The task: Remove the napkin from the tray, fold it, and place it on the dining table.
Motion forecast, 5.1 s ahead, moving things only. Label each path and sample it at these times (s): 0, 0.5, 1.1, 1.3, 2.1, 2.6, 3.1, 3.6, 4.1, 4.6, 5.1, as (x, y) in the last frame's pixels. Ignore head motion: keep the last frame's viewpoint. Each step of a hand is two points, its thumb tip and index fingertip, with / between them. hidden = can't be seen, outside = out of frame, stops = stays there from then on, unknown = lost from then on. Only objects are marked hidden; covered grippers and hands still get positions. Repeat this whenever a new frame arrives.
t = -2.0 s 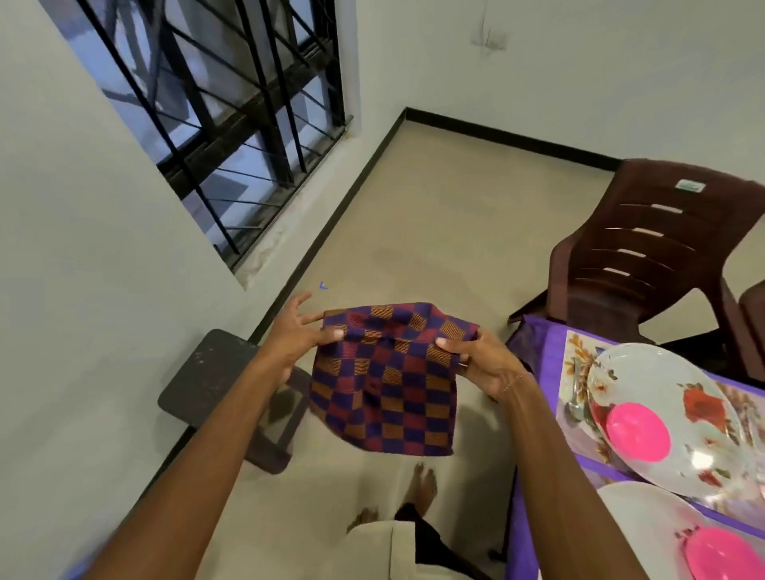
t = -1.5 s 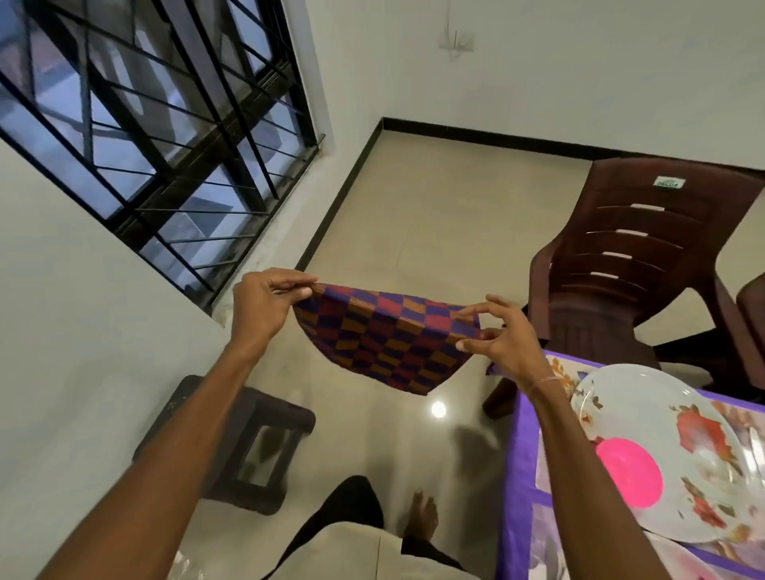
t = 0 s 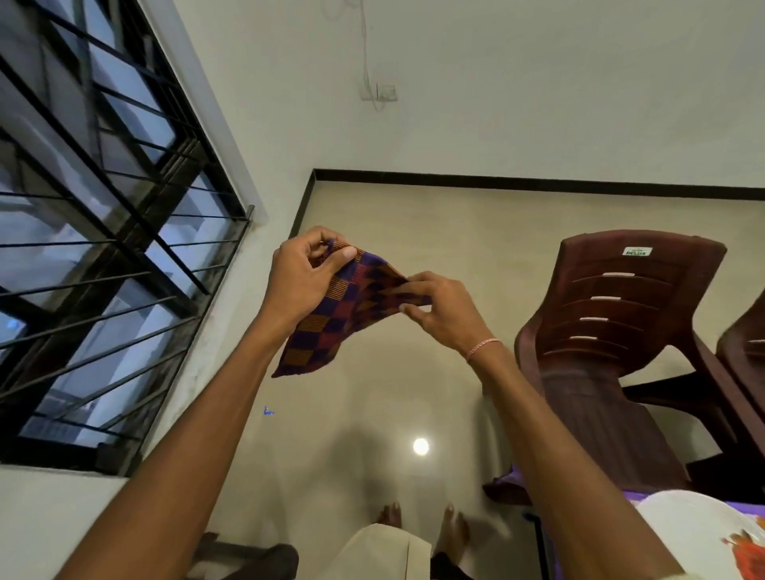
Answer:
purple and orange checkered napkin: (343, 305) (384, 309) (423, 297) (421, 300) (408, 311) (427, 301) (427, 313) (426, 304) (450, 333) (463, 346) (571, 340)
left hand: (351, 246)/(348, 244) (354, 280)/(350, 280) (440, 308)/(415, 276) (400, 275)/(405, 264) (394, 297)/(385, 284) (392, 299)/(395, 282) (365, 278)/(390, 273) (403, 293)/(402, 278) (431, 300)/(434, 301) (456, 293)/(448, 299) (567, 290)/(547, 290)
right hand: (401, 308)/(390, 292) (419, 291)/(419, 264) (435, 262)/(445, 246) (456, 244)/(454, 240) (431, 292)/(432, 279) (457, 297)/(453, 283) (466, 293)/(470, 297) (489, 282)/(473, 275) (475, 340)/(489, 313) (500, 278)/(507, 324) (622, 322)/(606, 333)

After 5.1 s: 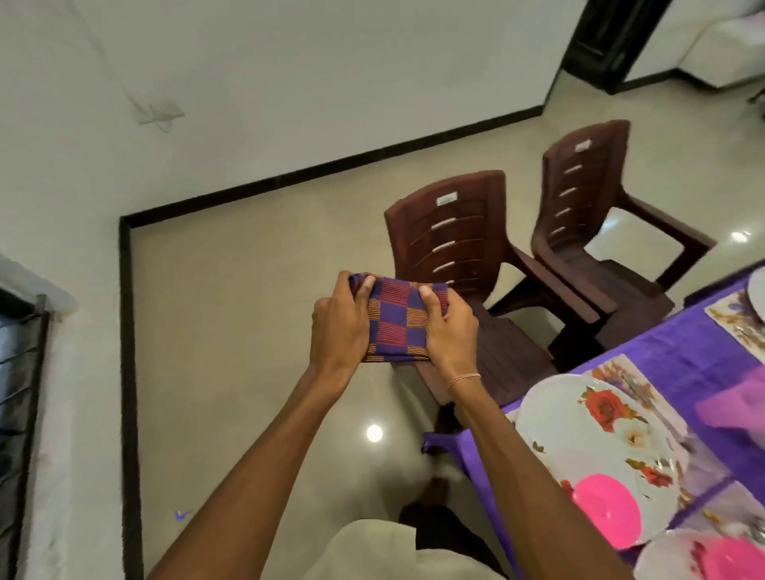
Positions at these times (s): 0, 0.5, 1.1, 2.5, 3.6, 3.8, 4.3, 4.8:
purple and orange checkered napkin: (398, 319) (570, 313) (655, 334) (672, 366) stops
left hand: (367, 280)/(358, 283) (564, 287)/(547, 286) (626, 324)/(639, 298) (644, 353)/(656, 328) outside outside outside outside
right hand: (428, 286)/(423, 298) (619, 300)/(603, 309) (666, 364)/(685, 373) (693, 390)/(698, 408) outside outside outside outside

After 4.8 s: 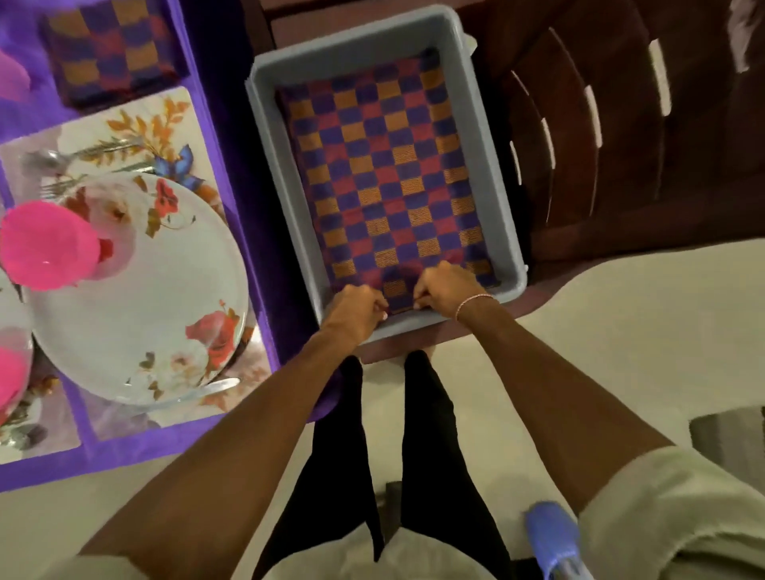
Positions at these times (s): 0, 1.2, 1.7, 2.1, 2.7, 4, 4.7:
purple and orange checkered napkin: (382, 185) (380, 164) outside outside outside outside outside
left hand: (380, 313)/(388, 310) (323, 187)/(322, 185) unknown
right hand: (418, 303)/(418, 307) (433, 196)/(438, 154) outside unknown

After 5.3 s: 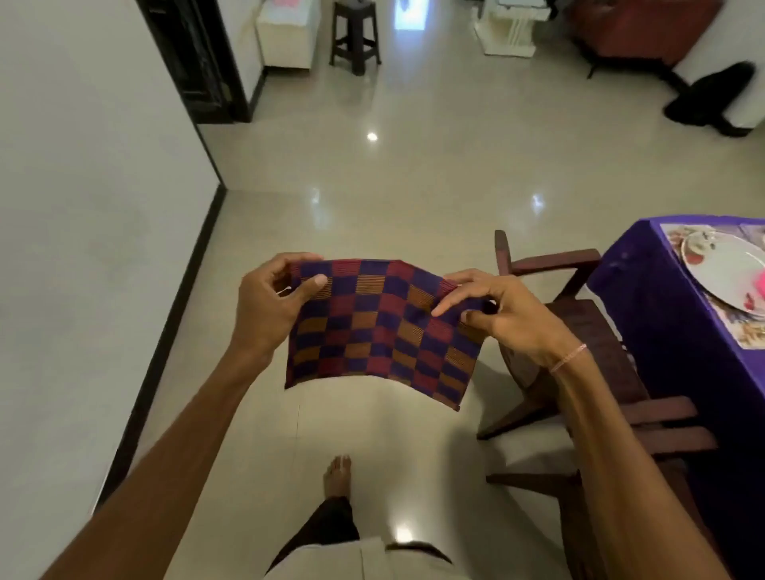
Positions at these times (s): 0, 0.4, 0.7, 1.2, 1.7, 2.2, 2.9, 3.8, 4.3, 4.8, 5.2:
purple and orange checkered napkin: (382, 325) (440, 286) (503, 270) (638, 218) (645, 191) (629, 144) (710, 178) outside outside outside outside
left hand: (324, 279)/(318, 258) (438, 239)/(444, 236) (515, 237)/(520, 237) (649, 190)/(668, 181) (651, 165)/(675, 157) (669, 114)/(673, 114) (741, 158)/(751, 166) outside outside outside outside
right hand: (463, 315)/(439, 309) (466, 298)/(465, 266) (519, 270)/(525, 261) (646, 199)/(653, 210) (679, 179)/(698, 195) (658, 142)/(672, 142) (725, 174)/(737, 189) outside outside outside outside

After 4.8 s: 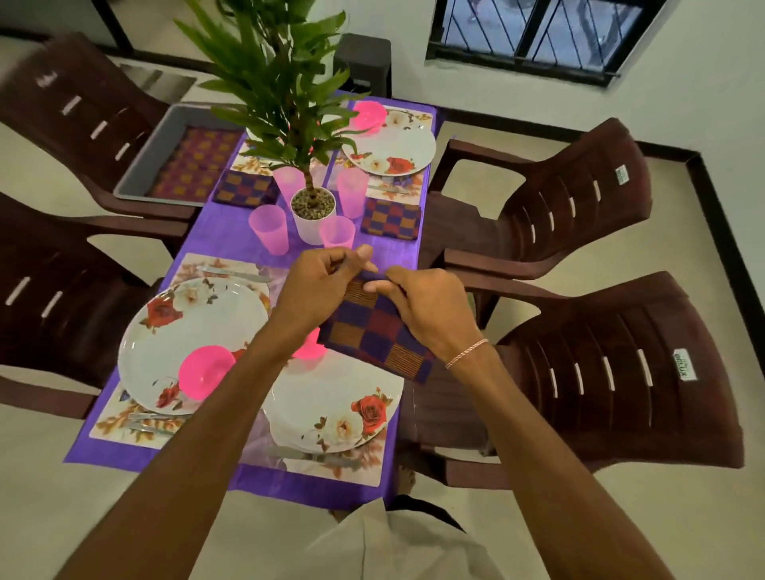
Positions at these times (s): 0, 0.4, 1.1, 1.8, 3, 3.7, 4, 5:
purple and orange checkered napkin: (377, 329) (422, 325) (400, 289) (384, 260) (373, 263) stops
left hand: (368, 246)/(372, 266) (407, 262)/(392, 277) (379, 271)/(379, 282) (362, 269)/(358, 265) (327, 276)/(297, 239) outside outside outside
right hand: (373, 281)/(391, 287) (422, 267)/(439, 298) (446, 275)/(437, 292) (405, 271)/(415, 263) (367, 268)/(379, 238) (58, 291)/(75, 235) outside/(36, 203) outside

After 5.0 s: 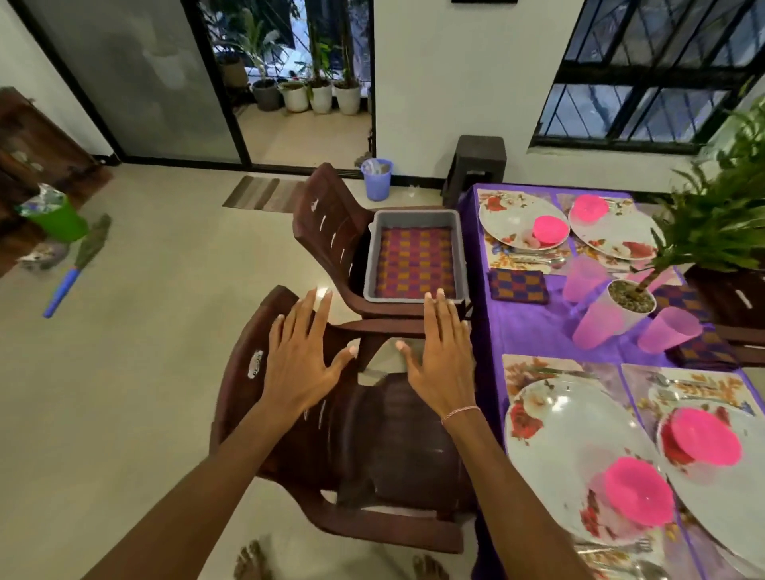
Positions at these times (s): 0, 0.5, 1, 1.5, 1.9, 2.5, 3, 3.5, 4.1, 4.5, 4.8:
purple and orange checkered napkin: (415, 262) (415, 262) (415, 262) (415, 262) (415, 262) (415, 264) (414, 250) (417, 279) (414, 264) (392, 185) (356, 109)
left hand: (354, 342)/(324, 292) (211, 281)/(205, 235) (249, 237)/(261, 202) (333, 234)/(349, 217) (379, 220)/(384, 212) (392, 241)/(395, 230) (402, 236)/(409, 233) (406, 257)/(410, 254) (413, 236)/(417, 234) (407, 143)/(417, 148) (382, 78)/(391, 86)
right hand: (399, 339)/(431, 295) (267, 297)/(304, 264) (293, 260)/(326, 244) (337, 245)/(364, 249) (382, 256)/(403, 265) (430, 289)/(448, 295) (434, 247)/(433, 257) (420, 288)/(433, 293) (416, 282)/(433, 290) (400, 214)/(426, 234) (379, 89)/(412, 77)

